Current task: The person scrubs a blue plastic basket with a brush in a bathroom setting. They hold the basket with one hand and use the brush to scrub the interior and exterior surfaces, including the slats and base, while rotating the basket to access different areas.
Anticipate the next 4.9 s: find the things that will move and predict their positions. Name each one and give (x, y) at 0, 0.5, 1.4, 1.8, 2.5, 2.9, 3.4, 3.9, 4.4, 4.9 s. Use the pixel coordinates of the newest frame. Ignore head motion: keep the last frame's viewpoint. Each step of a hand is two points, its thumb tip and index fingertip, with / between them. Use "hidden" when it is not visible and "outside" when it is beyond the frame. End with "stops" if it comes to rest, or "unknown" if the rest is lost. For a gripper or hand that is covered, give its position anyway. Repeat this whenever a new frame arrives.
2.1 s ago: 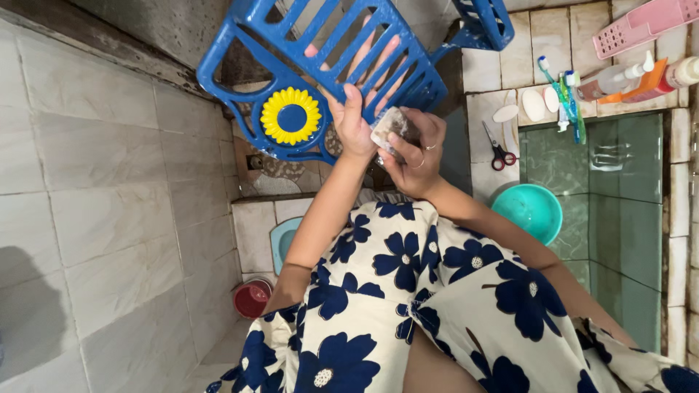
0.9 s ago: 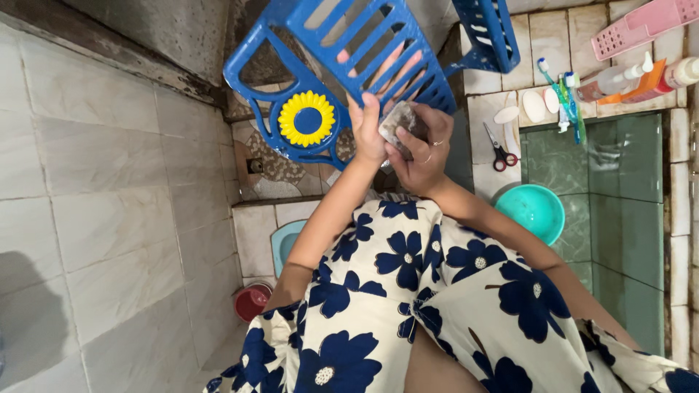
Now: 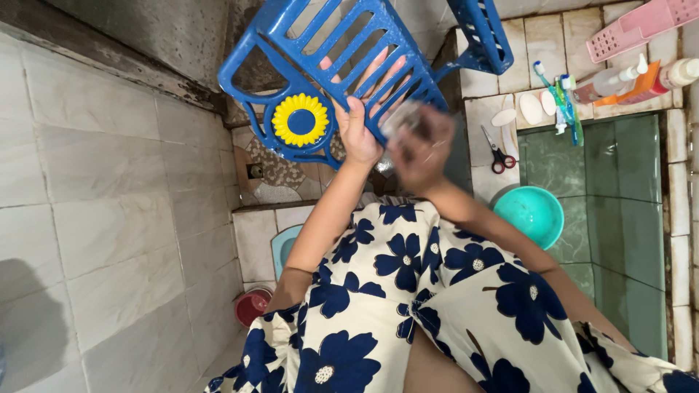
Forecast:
blue plastic basket with sunflower: (363, 66) (367, 69) (403, 63) (415, 59) (417, 65) (400, 82) (406, 75) (422, 65) (414, 80) (414, 86)
white scrub brush: (406, 123) (454, 74) (459, 56) (472, 59) (489, 57) (471, 62) (466, 64) (422, 106) (426, 87) (457, 54)
left hand: (351, 102)/(333, 65) (377, 116)/(365, 72) (419, 133)/(420, 90) (419, 140)/(433, 106) (418, 141)/(427, 109) (426, 117)/(428, 88) (416, 114)/(425, 85) (416, 138)/(420, 109) (411, 145)/(417, 134) (405, 152)/(415, 135)
right hand: (393, 142)/(401, 126) (430, 98)/(446, 84) (433, 84)/(452, 66) (452, 84)/(473, 68) (470, 73)/(504, 49) (453, 73)/(485, 47) (466, 69)/(484, 46) (409, 124)/(420, 95) (417, 112)/(429, 84) (439, 71)/(456, 38)

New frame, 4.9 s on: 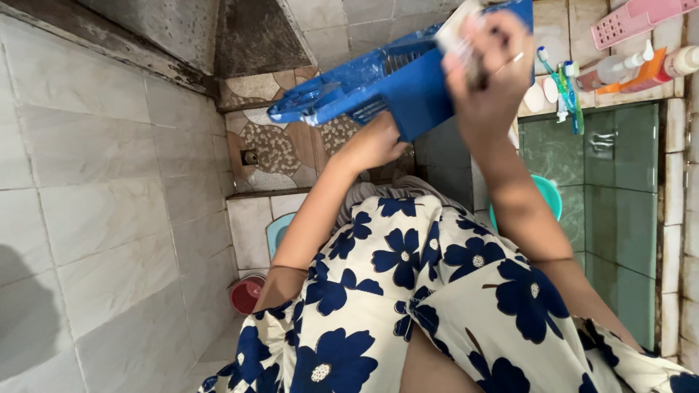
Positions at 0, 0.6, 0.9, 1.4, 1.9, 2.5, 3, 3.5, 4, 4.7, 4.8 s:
blue plastic basket with sunflower: (415, 74) (419, 83) (423, 79) (409, 68) (404, 62) (407, 46) (400, 47) (408, 48) (402, 59) stops
white scrub brush: (463, 42) (451, 46) (441, 38) (437, 58) (451, 34) (400, 92) (399, 100) (408, 94) (427, 65) (401, 90) (400, 95)
left hand: (403, 143)/(414, 125) (414, 139)/(419, 127) (360, 68)/(406, 40) (375, 63)/(397, 34) (372, 86)/(396, 57) (369, 88)/(395, 47) (363, 86)/(387, 45) (354, 89)/(383, 51) (358, 92)/(388, 58) stops
right hand: (442, 59)/(463, 23) (445, 61)/(442, 28) (433, 54)/(438, 23) (428, 74)/(441, 43) (431, 56)/(454, 29) (391, 114)/(404, 81) (393, 109)/(409, 76) (400, 108)/(416, 78) (413, 85)/(433, 56) (394, 111)/(409, 80) (391, 116)/(404, 88)

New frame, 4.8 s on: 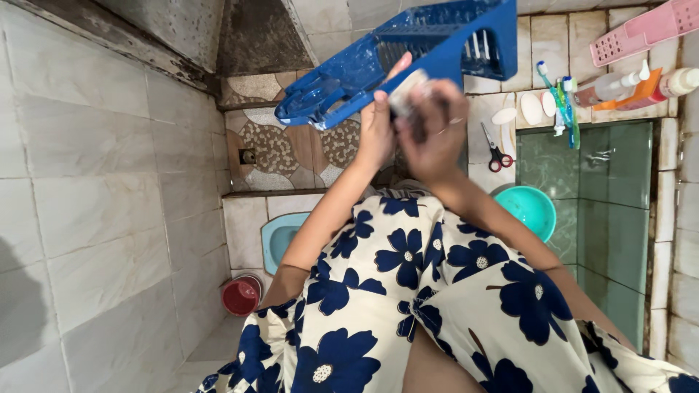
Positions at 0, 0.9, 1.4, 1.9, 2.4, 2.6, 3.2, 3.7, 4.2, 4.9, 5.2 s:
blue plastic basket with sunflower: (412, 59) (417, 61) (425, 64) (414, 66) (415, 59) (418, 71) (427, 53) (430, 57) (405, 86) (412, 114) (422, 94)
white scrub brush: (413, 98) (409, 103) (424, 92) (441, 75) (442, 80) (446, 58) (403, 94) (401, 111) (461, 79) (445, 87) (476, 60)
left hand: (375, 93)/(406, 61) (375, 94)/(407, 67) (370, 97)/(405, 72) (366, 95)/(398, 68) (356, 91)/(392, 63) (368, 91)/(404, 68) (365, 90)/(400, 66) (367, 92)/(411, 71) (419, 93)/(412, 95) (419, 77)/(409, 91) (364, 55)/(356, 42)
right hand: (402, 118)/(418, 91) (399, 118)/(414, 90) (412, 112)/(429, 83) (424, 94)/(445, 65) (427, 100)/(446, 72) (428, 81)/(450, 50) (389, 115)/(409, 83) (389, 127)/(402, 99) (449, 108)/(459, 47) (439, 117)/(428, 86) (462, 79)/(453, 49)

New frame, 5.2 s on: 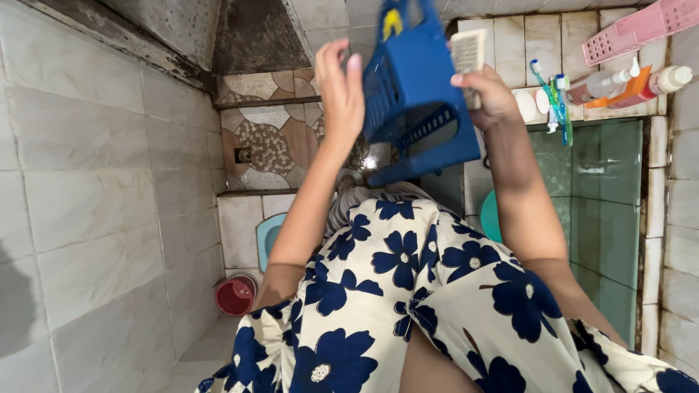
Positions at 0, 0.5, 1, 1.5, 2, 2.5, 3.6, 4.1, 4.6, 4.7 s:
blue plastic basket with sunflower: (415, 96) (414, 58) (390, 55) (394, 63) (383, 58) (396, 58) (393, 64) (381, 64) (371, 65) (384, 65)
white scrub brush: (469, 63) (484, 47) (445, 65) (445, 66) (430, 79) (396, 122) (395, 128) (430, 113) (434, 119) (406, 129)
left hand: (358, 57)/(349, 44) (396, 109)/(376, 110) (365, 106)/(355, 111) (366, 116)/(353, 119) (352, 110)/(349, 114) (357, 105)/(369, 115) (357, 113)/(363, 125) (346, 116)/(356, 126) (339, 113)/(351, 124) (352, 114)/(360, 123)
right hand: (455, 82)/(446, 52) (464, 56)/(458, 34) (439, 82)/(451, 56) (432, 83)/(450, 55) (417, 98)/(433, 66) (393, 143)/(390, 116) (388, 153)/(385, 127) (414, 132)/(419, 111) (415, 137)/(421, 114) (399, 150)/(400, 127)

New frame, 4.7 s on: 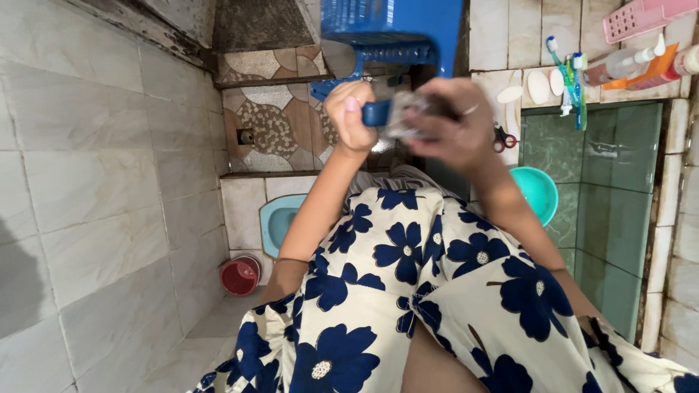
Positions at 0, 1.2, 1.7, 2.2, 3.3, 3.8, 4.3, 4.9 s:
blue plastic basket with sunflower: (391, 46) (396, 44) (396, 40) (389, 36) (426, 71) (412, 86) (401, 88) (401, 85)
white scrub brush: (413, 116) (409, 113) (440, 104) (453, 95) (490, 59) (486, 26) (457, 45) (419, 81)
left hand: (356, 99)/(364, 109) (364, 102)/(373, 107) (360, 97)/(374, 102) (353, 96)/(371, 98) (385, 48)/(388, 48) (400, 115)/(407, 75) (376, 89)/(417, 61) (376, 101)/(391, 30)
right hand: (405, 138)/(408, 114) (398, 133)/(403, 110) (419, 122)/(429, 100) (433, 110)/(443, 93) (452, 92)/(484, 32) (474, 48)/(494, 5) (448, 69)/(468, 27) (413, 101)/(409, 79)

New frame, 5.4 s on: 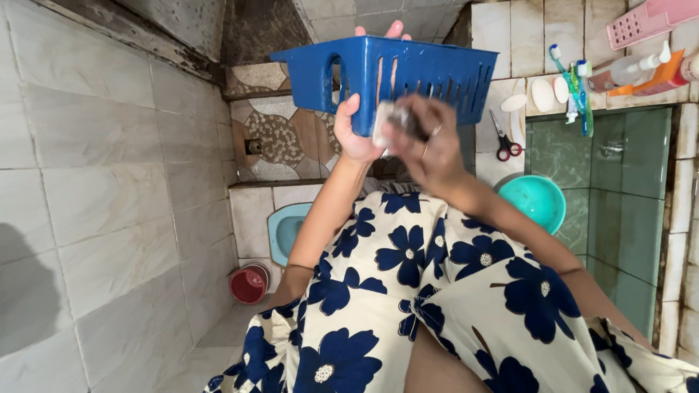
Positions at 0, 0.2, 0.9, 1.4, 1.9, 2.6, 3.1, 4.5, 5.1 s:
blue plastic basket with sunflower: (393, 83) (410, 91) (416, 89) (415, 87) (416, 89) (413, 90) (420, 91) (413, 86) (411, 91)
white scrub brush: (395, 124) (427, 54) (403, 65) (414, 59) (424, 57) (402, 84) (415, 60) (396, 108) (431, 71)
left hand: (353, 97)/(364, 25) (369, 103)/(384, 41) (355, 97)/(379, 37) (352, 89)/(383, 33) (351, 87)/(382, 33) (361, 87)/(394, 32) (370, 85)/(400, 54) (360, 84)/(404, 29) (371, 84)/(407, 40)
right hand: (389, 142)/(381, 127) (416, 82)/(409, 60) (397, 89)/(384, 72) (400, 84)/(395, 64) (413, 83)/(402, 61) (397, 108)/(390, 87) (405, 89)/(400, 65) (387, 123)/(380, 113) (418, 91)/(417, 67)

